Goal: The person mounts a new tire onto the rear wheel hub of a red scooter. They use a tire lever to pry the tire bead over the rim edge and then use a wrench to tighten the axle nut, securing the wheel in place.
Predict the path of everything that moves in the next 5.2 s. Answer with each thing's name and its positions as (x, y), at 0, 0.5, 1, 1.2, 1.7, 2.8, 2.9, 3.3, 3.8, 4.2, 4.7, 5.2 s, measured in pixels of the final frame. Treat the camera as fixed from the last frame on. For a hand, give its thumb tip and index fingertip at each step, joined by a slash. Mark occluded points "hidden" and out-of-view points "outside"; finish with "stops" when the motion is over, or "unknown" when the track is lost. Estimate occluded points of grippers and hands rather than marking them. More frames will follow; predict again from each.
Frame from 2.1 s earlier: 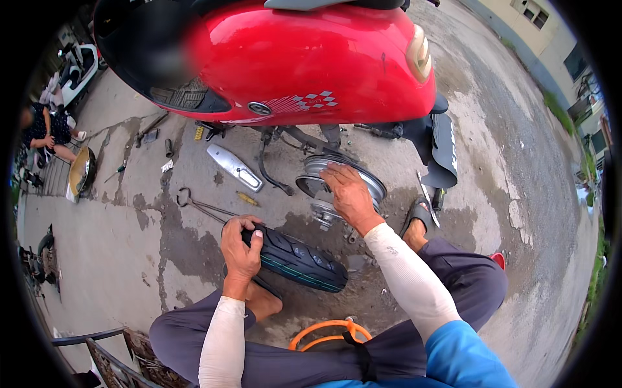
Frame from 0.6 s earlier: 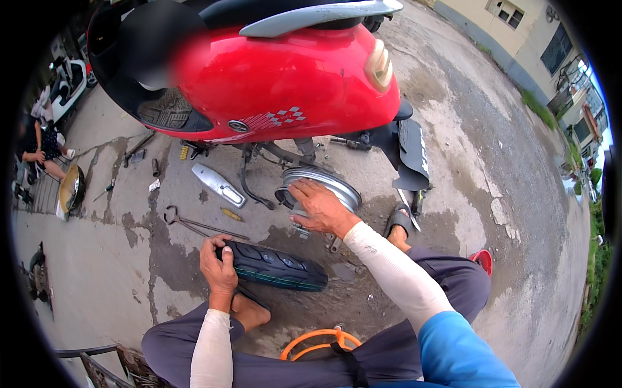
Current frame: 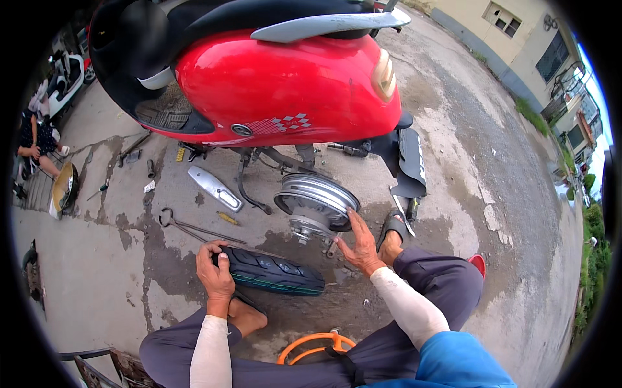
black tire with green stripes: (270, 273) (272, 274) (281, 262) (282, 257) (315, 213) (309, 215) (311, 224) (292, 233) (306, 215) (311, 218) stops
left hand: (223, 255)/(219, 251) (222, 256)/(218, 254) (260, 245)/(252, 236) (235, 234)/(234, 229) (264, 166)/(260, 174) (257, 174)/(257, 182) (256, 177)/(257, 187) (216, 183)/(229, 185) (270, 158)/(270, 167) (293, 168)/(291, 168) (260, 167)/(264, 174) (263, 173)/(265, 173)
right hand: (338, 238)/(349, 210) (315, 228)/(318, 203) (298, 288)/(318, 244) (309, 281)/(333, 244) (350, 225)/(376, 199) (343, 223)/(374, 191) (345, 236)/(375, 206) (327, 282)/(375, 239) (338, 248)/(373, 223) (343, 252)/(375, 232) (340, 253)/(371, 230) (336, 264)/(367, 238)

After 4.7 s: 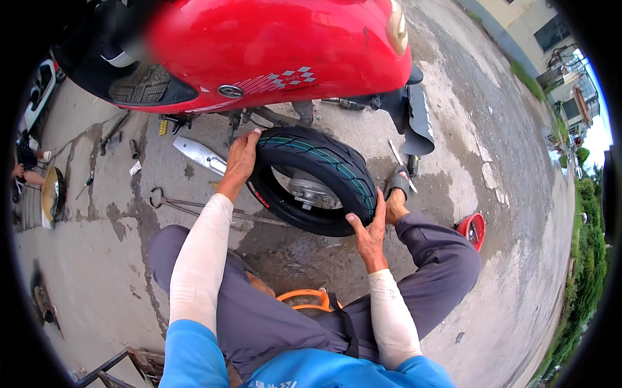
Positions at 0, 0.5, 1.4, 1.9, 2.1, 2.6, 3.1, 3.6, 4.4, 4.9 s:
black tire with green stripes: (313, 180) (312, 184) (310, 180) (312, 175) (313, 174) (326, 169) (326, 174) (320, 175) (331, 180) (310, 187)
left hand: (256, 130)/(260, 136) (260, 136)/(261, 136) (259, 138)/(261, 132) (339, 139)/(325, 130) (347, 149)/(335, 129) (290, 117)/(281, 125) (280, 135)/(278, 128) (262, 137)/(268, 133) (296, 174)/(293, 125) (268, 175)/(259, 132)
right hand: (348, 217)/(379, 191) (343, 227)/(374, 199) (343, 225)/(370, 194) (361, 202)/(397, 179) (360, 189)/(387, 167) (374, 186)/(389, 173) (372, 200)/(386, 179) (374, 193)/(380, 174) (387, 188)/(389, 185) (395, 170)/(395, 165)

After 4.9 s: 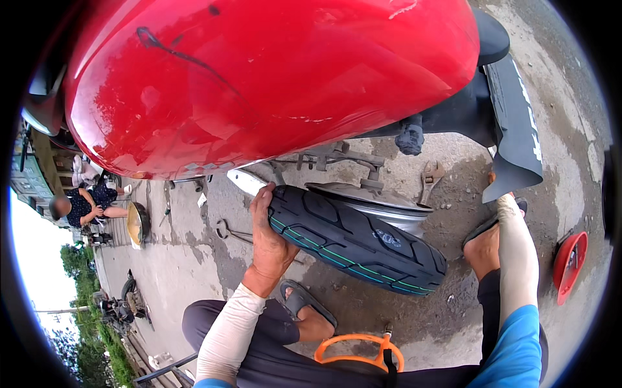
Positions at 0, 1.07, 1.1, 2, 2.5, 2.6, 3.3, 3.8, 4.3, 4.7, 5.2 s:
black tire with green stripes: (355, 241) (367, 231) (368, 230) (369, 236) (353, 244) (354, 243) (375, 201) (379, 202) (375, 210) (371, 218) (365, 222)
shiny steel tire lever: hidden (447, 175) (450, 174) (432, 328) (437, 299) (432, 317) (351, 304) (333, 253) (315, 257) (311, 252) (307, 255)
left hand: (305, 224)/(267, 190) (316, 224)/(280, 185) (319, 224)/(283, 184) (349, 217)/(348, 174) (355, 226)/(353, 179) (346, 221)/(342, 172) (274, 175)/(294, 173) (280, 172)/(302, 170) (277, 170)/(301, 170) (287, 172)/(313, 171) (287, 176)/(316, 173)
right hand: (493, 166)/(492, 158) (467, 170)/(462, 161) (471, 176)/(467, 167) (412, 336)/(420, 318) (417, 327)/(417, 313) (415, 341)/(418, 325) (363, 326)/(371, 304) (343, 267)/(350, 248) (313, 276)/(325, 259) (303, 268)/(303, 273) (294, 264)/(291, 278)

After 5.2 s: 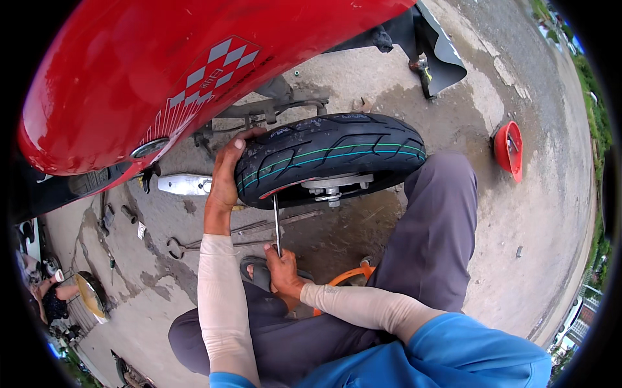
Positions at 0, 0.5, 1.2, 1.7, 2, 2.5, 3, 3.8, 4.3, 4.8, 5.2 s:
black tire with green stripes: (328, 159) (330, 162) (322, 158) (334, 159) (333, 154) (339, 157) (320, 146) (321, 143) (336, 142) (333, 156) (325, 147)
shiny steel tire lever: (277, 225) (268, 229) (268, 215) (285, 227) (268, 227) (279, 209) (311, 211) (304, 186) (326, 170) (330, 178) (305, 191)
left hand: (238, 139)/(262, 134) (239, 137)/(260, 137) (239, 127)/(258, 134) (307, 108)/(292, 123) (290, 107)/(284, 123) (298, 102)/(283, 121) (218, 141)/(237, 137) (229, 139)/(246, 133) (249, 125)/(262, 132) (252, 136)/(265, 140) (230, 146)/(243, 149)
right hand: (265, 245)/(269, 262) (251, 243)/(252, 259) (261, 238)/(270, 245) (271, 251)/(272, 274) (245, 250)/(242, 264) (282, 225)/(289, 229) (316, 244)/(322, 231) (326, 195)/(320, 196) (342, 176)/(335, 173) (345, 183)/(337, 179) (318, 207)/(311, 200)

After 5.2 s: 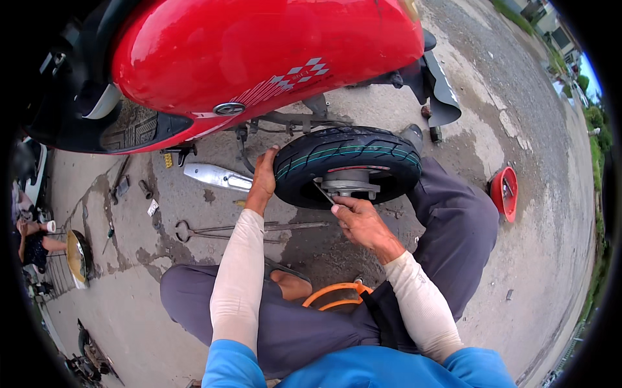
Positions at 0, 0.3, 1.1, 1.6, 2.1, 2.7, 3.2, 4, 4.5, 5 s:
black tire with green stripes: (347, 166) (349, 168) (352, 174) (349, 177) (346, 177) (345, 172) (355, 172) (345, 167) (336, 167) (333, 168)
shiny steel tire lever: (326, 194) (315, 208) (283, 227) (270, 224) (277, 212) (263, 213) (292, 207) (334, 207) (325, 189) (323, 180)
left hand: (270, 144)/(278, 152) (270, 142)/(279, 146) (300, 130)/(309, 138) (303, 123)/(310, 137) (284, 120)/(290, 134) (313, 123)/(306, 130) (322, 126)/(315, 136) (260, 152)/(280, 152) (260, 153)/(274, 148) (266, 155)/(276, 147)
right hand: (334, 208)/(328, 204) (311, 227)/(313, 218) (264, 239)/(262, 250) (252, 222)/(248, 235) (253, 226)/(262, 232) (241, 232)/(241, 248) (287, 212)/(286, 216) (343, 235)/(343, 215) (336, 216)/(332, 200) (336, 199)/(330, 192)

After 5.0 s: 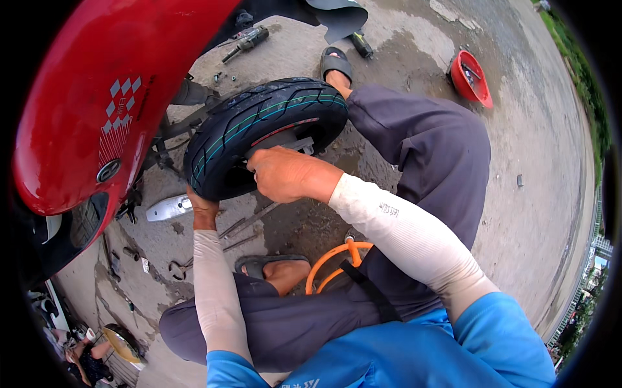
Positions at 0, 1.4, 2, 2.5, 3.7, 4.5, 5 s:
black tire with green stripes: (266, 139) (269, 135) (265, 139) (271, 125) (255, 132) stops
shiny steel tire lever: (243, 166) (243, 222) (220, 221) (271, 215) (284, 209) (274, 197) (239, 206)
dull steel tire lever: (253, 219) (253, 219) (253, 219) (253, 219) (253, 219) (260, 220) (236, 258)
left hand: (195, 169)/(201, 155) (194, 120)/(209, 124) (187, 119)/(203, 128) (243, 171)/(197, 125) (207, 186)/(199, 181) (258, 234)/(250, 226) (242, 261)/(235, 259)
right hand: (264, 178)/(259, 172) (225, 242)/(238, 257) (205, 242)/(208, 255) (284, 238)/(285, 245) (305, 232)/(309, 231) (291, 214)/(289, 199) (259, 246)/(245, 229)

